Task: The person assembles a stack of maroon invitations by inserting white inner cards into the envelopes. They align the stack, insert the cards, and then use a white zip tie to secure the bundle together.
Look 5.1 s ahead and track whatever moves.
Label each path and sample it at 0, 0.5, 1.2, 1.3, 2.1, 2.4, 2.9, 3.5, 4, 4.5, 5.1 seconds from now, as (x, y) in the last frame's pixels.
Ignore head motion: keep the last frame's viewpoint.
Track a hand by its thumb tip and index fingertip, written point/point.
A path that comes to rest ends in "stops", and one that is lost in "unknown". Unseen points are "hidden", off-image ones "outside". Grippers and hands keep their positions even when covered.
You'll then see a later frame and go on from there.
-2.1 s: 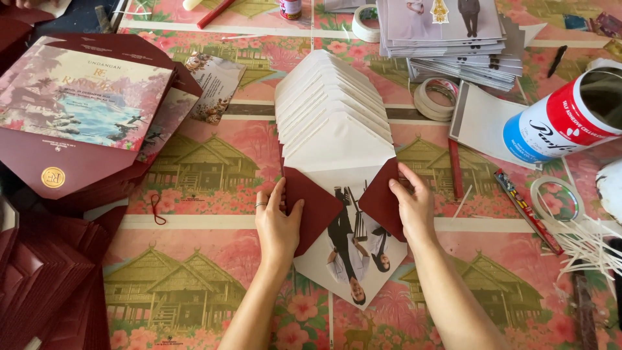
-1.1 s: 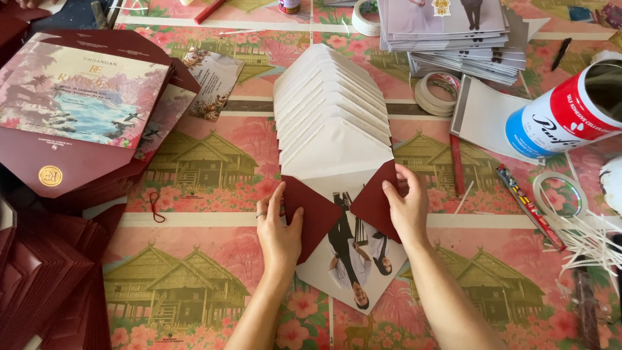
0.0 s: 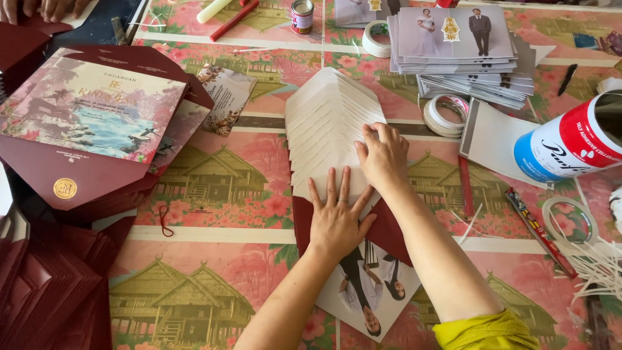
stack of maroon and white envelopes: (342, 190) (343, 191) (342, 193) (341, 194) (345, 195) (345, 197) (344, 199) (345, 202) (348, 204) (349, 206) (350, 210)
left hand: (377, 217)/(372, 185) (377, 217)/(373, 185) (377, 224)/(373, 192) (376, 222)/(371, 192) (368, 217)/(364, 188) (369, 221)/(365, 192) (370, 226)/(365, 193) (371, 226)/(365, 193) (373, 238)/(366, 202) (375, 245)/(368, 209) (377, 255)/(370, 218)
right hand: (357, 144)/(364, 129) (358, 146)/(364, 131) (356, 150)/(362, 134) (357, 149)/(362, 131) (356, 139)/(363, 122) (354, 143)/(361, 128) (353, 139)/(362, 124) (354, 137)/(360, 121) (355, 135)/(360, 116) (353, 136)/(359, 122) (352, 136)/(359, 122)

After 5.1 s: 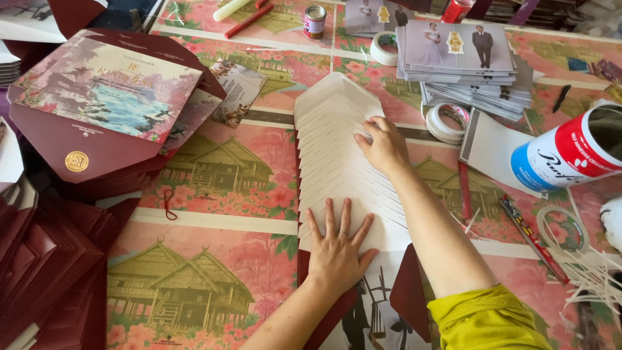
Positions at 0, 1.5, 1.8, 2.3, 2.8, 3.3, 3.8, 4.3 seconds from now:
stack of maroon and white envelopes: (352, 209) (351, 218) (356, 219) (356, 224) (356, 224) (355, 228) (352, 222) (352, 222)
slim red patterned packet: (534, 238) (534, 238) (534, 238) (520, 229) (557, 253) stops
flat dark brown blade: (589, 329) (589, 329) (589, 329) (589, 329) (589, 329) (589, 329) (589, 329) (544, 306)
left hand: (378, 252)/(373, 215) (383, 277)/(377, 236) (382, 279)/(373, 240) (383, 277)/(377, 239) (378, 274)/(374, 240) (296, 212)/(291, 192) (406, 321)/(408, 274) (402, 327)/(402, 293)
right hand: (357, 138)/(365, 126) (357, 135)/(366, 125) (393, 144)/(400, 125) (517, 230)/(521, 218) (412, 239)/(418, 218) (414, 222)/(415, 204) (448, 200)/(456, 187) (575, 272)/(577, 280)

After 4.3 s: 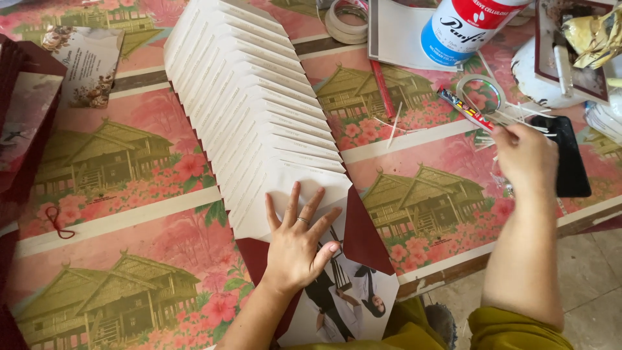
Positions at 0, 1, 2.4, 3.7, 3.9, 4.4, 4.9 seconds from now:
flat dark brown blade: (458, 182) (358, 164) (294, 151) (256, 143) (241, 122) (248, 108) (216, 68)
bunch of thin white backing strips: hidden hidden hidden (232, 145) (207, 125) (214, 111) (183, 63)
left hand: (341, 243)/(339, 210) (348, 252)/(332, 219) (341, 245)/(334, 215) (331, 209)/(320, 182) (329, 209)/(320, 177) (331, 203)/(305, 162) (328, 204)/(306, 164)
right hand: (495, 129)/(499, 135) (361, 174)/(365, 163) (301, 156)/(309, 145) (262, 141)/(225, 129) (240, 117)/(206, 103) (254, 107)/(214, 94) (215, 68)/(183, 55)

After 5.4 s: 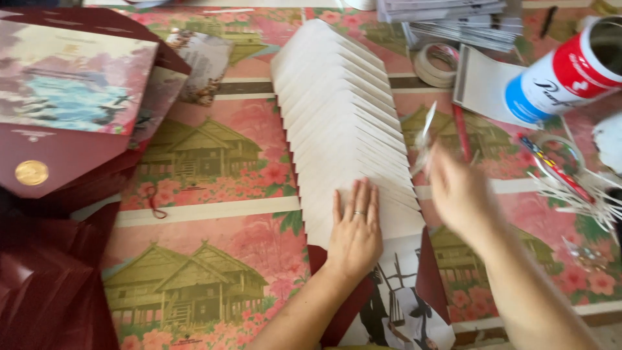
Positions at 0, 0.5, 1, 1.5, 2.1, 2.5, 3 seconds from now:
bunch of thin white backing strips: (425, 139) (398, 184) (374, 112) (369, 56) (543, 174) (552, 177) (552, 177)
right hand: (430, 159)/(429, 129) (398, 207)/(391, 173) (375, 128)/(366, 103) (373, 62)/(367, 47) (554, 177)/(554, 143) (489, 125)/(494, 105) (393, 86)/(381, 63)

